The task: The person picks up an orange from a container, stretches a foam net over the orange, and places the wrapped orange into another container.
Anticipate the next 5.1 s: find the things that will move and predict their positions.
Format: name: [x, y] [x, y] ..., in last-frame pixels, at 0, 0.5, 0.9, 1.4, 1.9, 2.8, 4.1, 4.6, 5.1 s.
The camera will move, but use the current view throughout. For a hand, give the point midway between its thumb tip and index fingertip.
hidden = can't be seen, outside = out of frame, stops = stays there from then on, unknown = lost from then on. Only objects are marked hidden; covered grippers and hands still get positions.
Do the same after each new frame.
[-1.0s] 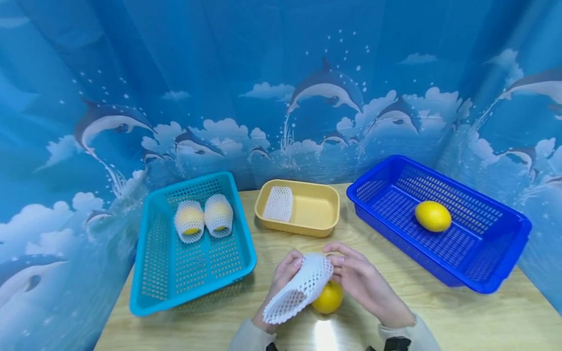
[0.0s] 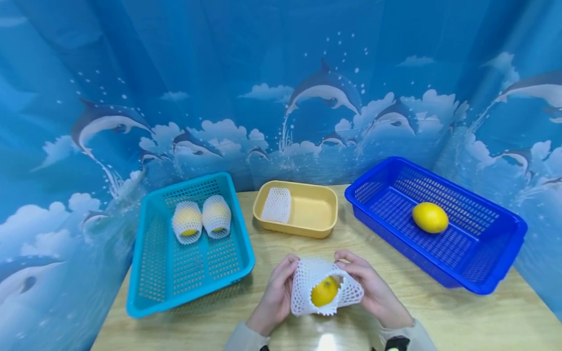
yellow orange: [325, 295] [325, 295] [325, 295] [325, 295] [328, 289] [317, 282] stops
left hand: [299, 264] [302, 271] [304, 274] [302, 275] [323, 288] [321, 286] [315, 281] [319, 284] [319, 285]
right hand: [338, 264] [335, 269] [335, 271] [337, 272] [335, 275] [323, 271] stops

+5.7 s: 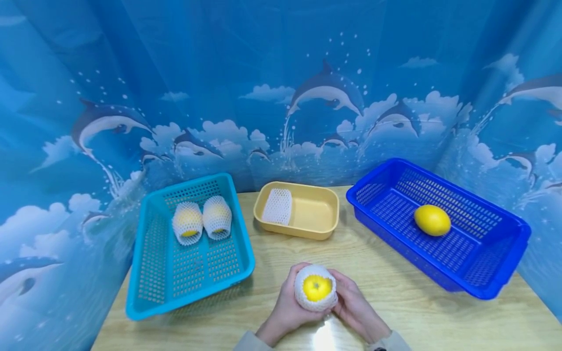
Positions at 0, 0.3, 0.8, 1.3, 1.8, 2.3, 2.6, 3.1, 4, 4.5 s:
yellow orange: [316, 289] [315, 290] [307, 280] [310, 281] [310, 281] [310, 281] [310, 279] [311, 278] [315, 279] [317, 278]
left hand: [321, 290] [320, 290] [314, 282] [316, 282] [314, 282] [315, 282] [317, 285] [309, 277] [310, 276] [306, 275]

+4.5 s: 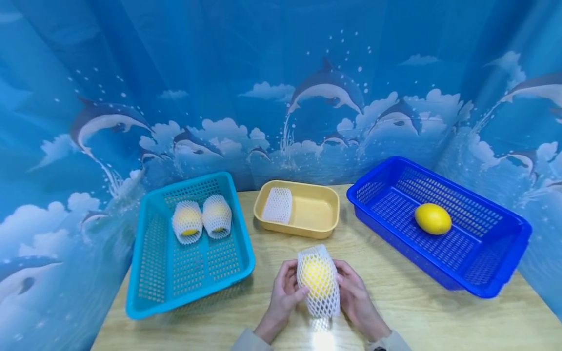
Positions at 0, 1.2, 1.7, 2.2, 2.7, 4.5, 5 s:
yellow orange: [317, 277] [315, 277] [316, 279] [316, 277] [315, 274] hidden [174, 241]
white foam net: [319, 281] [317, 280] [318, 281] [319, 280] [318, 279] hidden [184, 250]
right hand: [330, 272] [329, 270] [329, 270] [331, 271] [330, 271] [259, 239] [237, 237]

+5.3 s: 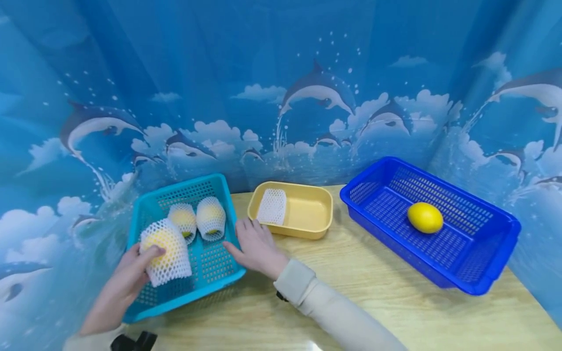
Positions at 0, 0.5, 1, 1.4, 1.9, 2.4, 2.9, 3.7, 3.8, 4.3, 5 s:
yellow orange: [162, 248] [172, 258] [175, 263] stops
white foam net: [166, 253] [170, 266] [171, 271] stops
left hand: [157, 245] [163, 255] [166, 259] [169, 258] [167, 251] [173, 244] [216, 243] [287, 238] [295, 235] [321, 214] [366, 215]
right hand: [230, 241] [233, 238] [234, 241] [235, 241] [235, 239] [238, 232] [265, 235] [354, 209] [366, 203] [401, 192] unknown

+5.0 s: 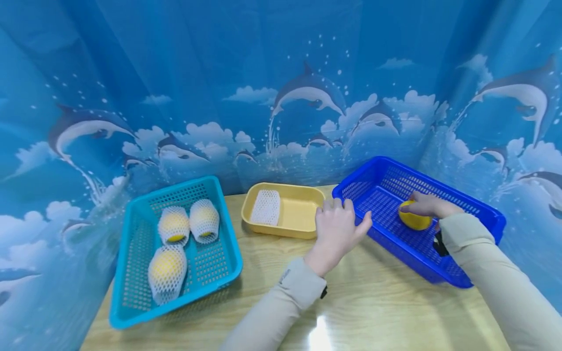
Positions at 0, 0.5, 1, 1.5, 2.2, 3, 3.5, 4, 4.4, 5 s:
yellow orange: [407, 216] [402, 217] [394, 219] [394, 219] [399, 207] [380, 203] [358, 225] [326, 255] [320, 263] [316, 283]
left hand: [357, 213] [373, 219] [374, 225] [373, 225] [377, 226] [365, 245] [340, 272] [320, 285] [314, 280] [316, 281]

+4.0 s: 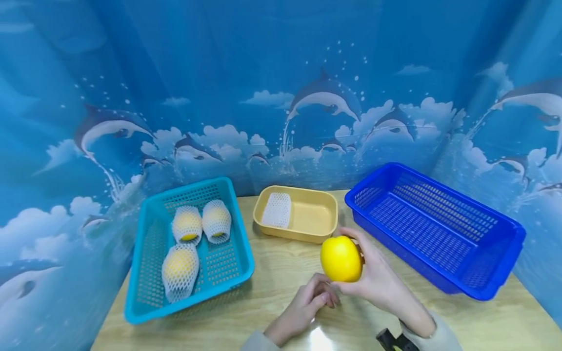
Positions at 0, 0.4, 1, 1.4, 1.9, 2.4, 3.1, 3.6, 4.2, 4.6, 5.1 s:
yellow orange: [341, 259] [334, 267] [328, 288] [326, 294] stops
white foam net: [277, 210] [277, 210] [277, 210] [277, 210] [277, 210] [277, 210] [277, 210] [277, 210] [278, 212] [282, 215] [286, 216]
right hand: [334, 257] [327, 268] [325, 294] [327, 296] [338, 276] [332, 256] [305, 211] [290, 211] [285, 224] [288, 225] [298, 217]

